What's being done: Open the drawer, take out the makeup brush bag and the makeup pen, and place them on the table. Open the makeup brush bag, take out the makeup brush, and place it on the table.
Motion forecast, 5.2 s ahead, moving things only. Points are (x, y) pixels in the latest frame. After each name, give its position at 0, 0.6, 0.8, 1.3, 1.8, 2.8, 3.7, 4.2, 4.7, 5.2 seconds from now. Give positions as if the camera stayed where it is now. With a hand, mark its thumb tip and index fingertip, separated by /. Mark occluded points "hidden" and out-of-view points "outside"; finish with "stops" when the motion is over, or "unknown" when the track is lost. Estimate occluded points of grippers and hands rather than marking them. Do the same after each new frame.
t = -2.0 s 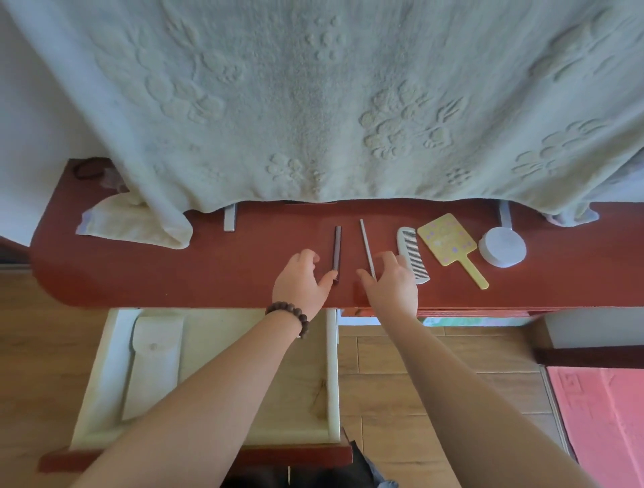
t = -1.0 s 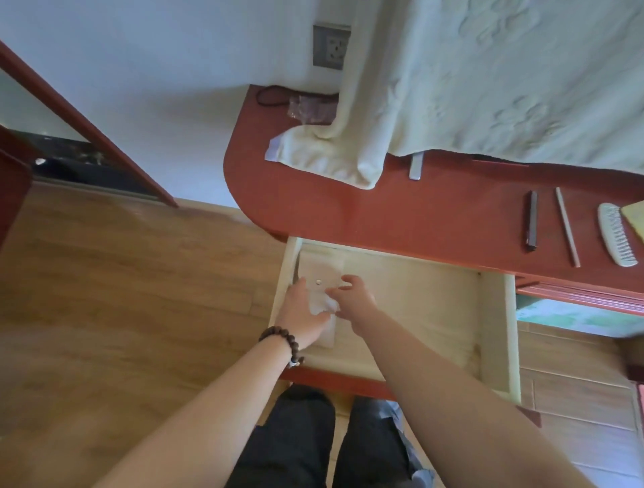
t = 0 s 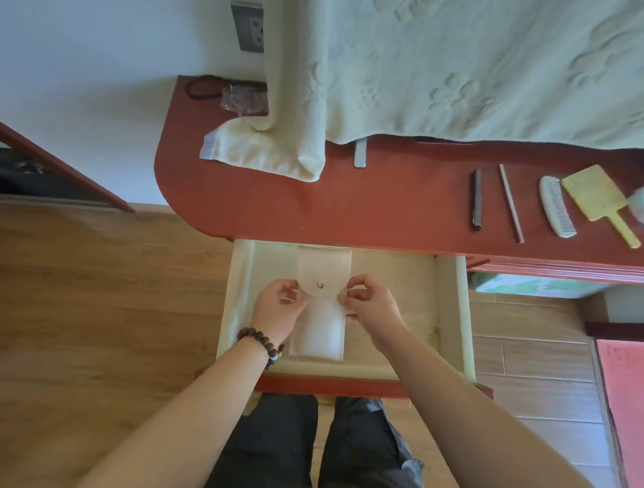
wooden drawer with red front: (347, 317) (347, 317) (347, 317) (347, 317) (347, 317) (346, 323) (353, 273) (355, 252) (349, 246) (349, 246)
white makeup brush pouch: (321, 302) (409, 201) (403, 195) stops
left hand: (309, 293)/(301, 286) (395, 186)/(390, 183) (386, 188)/(391, 180) (380, 189)/(369, 173) (315, 308)/(315, 288) (320, 387)/(226, 382) (325, 283)/(246, 281) (323, 244)/(249, 240) (332, 267)/(317, 248) (406, 201)/(372, 173)
right hand: (341, 299)/(344, 290) (434, 196)/(439, 180) (427, 197)/(427, 179) (428, 194)/(426, 179) (433, 314)/(438, 296) (376, 386)/(454, 395) (378, 286)/(447, 294) (382, 251)/(443, 255) (412, 268)/(431, 263) (443, 196)/(445, 187)

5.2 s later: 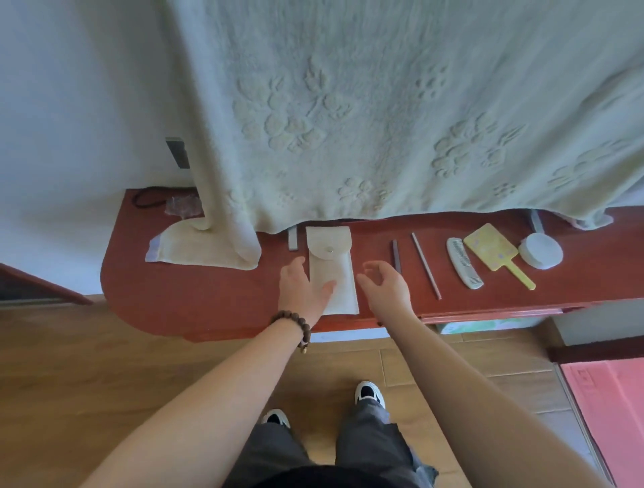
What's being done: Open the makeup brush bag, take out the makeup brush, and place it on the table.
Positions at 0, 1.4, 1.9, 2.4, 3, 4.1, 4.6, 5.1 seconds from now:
white makeup brush pouch: (332, 270) (326, 285) (331, 288) (320, 291) (311, 286) (289, 326) (304, 313) (301, 316)
wide makeup brush in clear sleeve: hidden hidden hidden hidden hidden (382, 281) (405, 291) (405, 291)
left hand: (332, 279)/(302, 256) (330, 276)/(320, 254) (337, 284)/(319, 255) (332, 303)/(308, 265) (320, 291)/(302, 259) (294, 318)/(277, 306) (308, 303)/(291, 291) (307, 306)/(293, 291)
right hand: (361, 272)/(363, 263) (342, 249)/(326, 234) (350, 186)/(339, 192) (320, 176)/(315, 173) (311, 243)/(314, 223) (368, 242)/(364, 237) (322, 241)/(324, 231) (310, 269)/(318, 260)

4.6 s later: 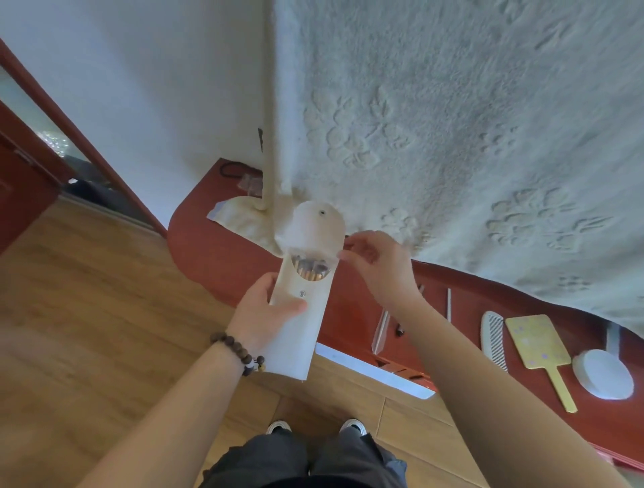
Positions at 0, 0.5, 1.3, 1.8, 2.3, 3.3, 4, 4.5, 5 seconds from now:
white makeup brush pouch: (300, 310) (295, 311) (298, 312) (275, 320) (277, 320) (298, 285) (300, 285) (320, 285) (335, 287)
slim makeup brush in clear sleeve: hidden hidden (333, 261) (361, 280) (371, 308) (366, 328) stops
left hand: (305, 303)/(296, 285) (301, 303)/(295, 285) (304, 305)/(298, 287) (280, 315)/(272, 298) (283, 315)/(273, 298) (299, 273)/(299, 251) (300, 259)/(304, 248) (324, 271)/(323, 258) (322, 292)/(319, 273)
right hand: (341, 253)/(347, 245) (320, 273)/(329, 268) (342, 240)/(349, 231) (375, 252)/(380, 243) (380, 276)/(379, 269) (319, 231)/(314, 229) (319, 252)/(304, 246) (340, 278)/(368, 234) (352, 296)/(356, 269)

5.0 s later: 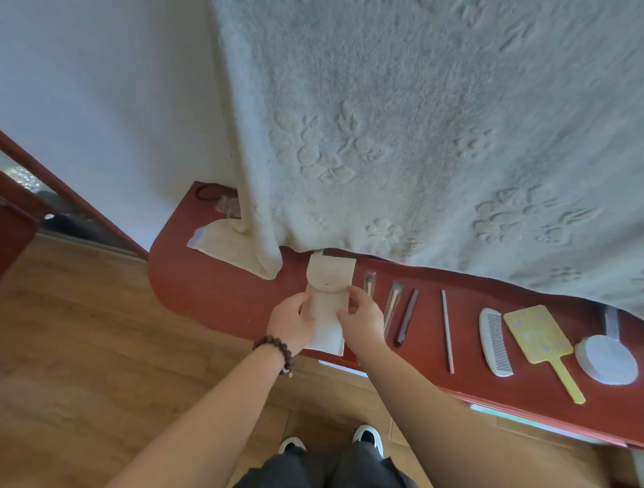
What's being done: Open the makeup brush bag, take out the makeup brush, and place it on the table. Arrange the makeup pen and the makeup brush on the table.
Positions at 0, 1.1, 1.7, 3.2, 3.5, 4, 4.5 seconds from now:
wide makeup brush in clear sleeve: (390, 310) (390, 310) (391, 309) (424, 294) stops
slim makeup brush in clear sleeve: (368, 287) (368, 287) (382, 298) (402, 297) stops
dark makeup pen: (406, 317) (406, 317) (406, 317) (425, 308) (455, 312) (435, 349) (407, 316)
dark pen cap: hidden hidden hidden hidden (462, 297) (500, 271) (443, 308)
left hand: (314, 311)/(309, 291) (374, 352)/(363, 306) (375, 336)/(374, 303) (423, 307)/(407, 307) (455, 314)/(449, 314) (444, 345)/(435, 344) (416, 310)/(402, 304)
right hand: (345, 313)/(346, 283) (375, 341)/(387, 308) (374, 333)/(385, 298) (440, 342)/(450, 311) (472, 292)/(472, 277) (501, 262)/(498, 258) (438, 300)/(444, 298)

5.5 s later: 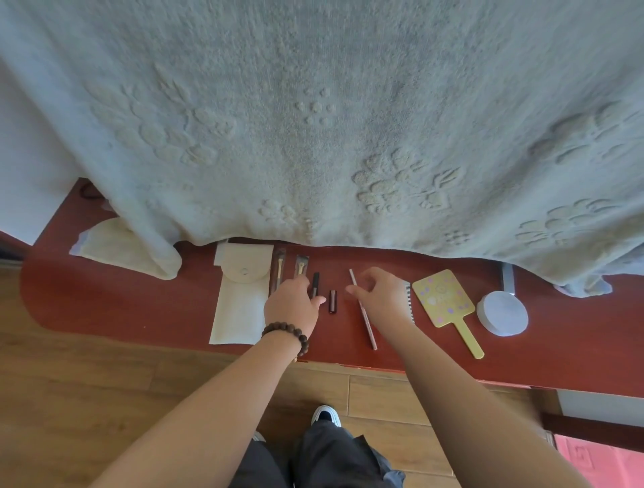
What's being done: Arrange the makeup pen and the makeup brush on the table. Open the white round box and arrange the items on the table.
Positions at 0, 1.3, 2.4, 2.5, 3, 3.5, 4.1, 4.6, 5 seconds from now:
thin white makeup pen: (363, 310) (355, 308) (352, 316) stops
left hand: (324, 290)/(308, 280) (364, 291)/(361, 290) (358, 300)/(354, 297) (360, 300)/(354, 297) (361, 294)/(350, 294) (352, 291)/(349, 278) (442, 343)/(431, 312) (480, 342)/(455, 317) (490, 350)/(466, 319)
right hand: (348, 285)/(361, 280) (377, 264)/(373, 260) (376, 291)/(378, 289) (372, 295)/(375, 293) (368, 296)/(370, 293) (384, 296)/(385, 290) (530, 368)/(529, 359) (512, 342)/(514, 295) (509, 331)/(510, 291)

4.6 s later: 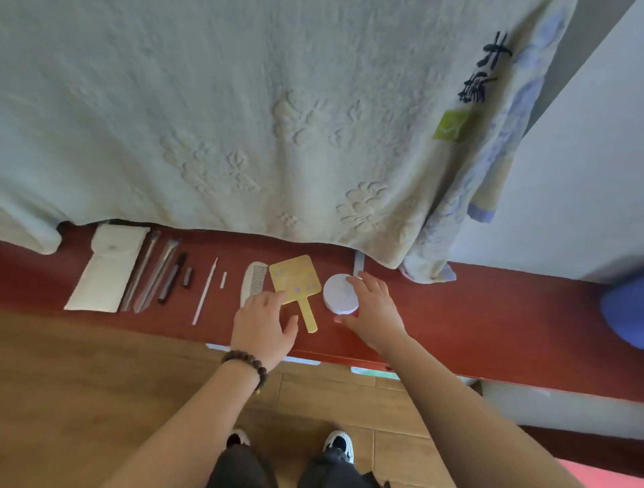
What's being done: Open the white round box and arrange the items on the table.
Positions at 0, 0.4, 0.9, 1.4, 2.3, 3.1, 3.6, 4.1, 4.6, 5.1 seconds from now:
white round compact box: (341, 294) (342, 293) (334, 283) (334, 295) (352, 301) (350, 298) (342, 295) stops
left hand: (295, 312)/(284, 291) (296, 317)/(285, 290) (349, 317)/(335, 264) (344, 328)/(339, 278) (320, 325)/(309, 283) (313, 320)/(301, 283) (312, 322)/(298, 283) (270, 322)/(256, 289) (251, 307)/(252, 272) (252, 306)/(253, 267)
right hand: (336, 316)/(349, 275) (337, 306)/(348, 272) (336, 300)/(336, 268) (345, 285)/(339, 269) (348, 272)/(360, 280) (334, 317)/(378, 270) (324, 317)/(371, 265) (333, 317)/(345, 292) (269, 318)/(290, 286) (299, 301)/(346, 283)

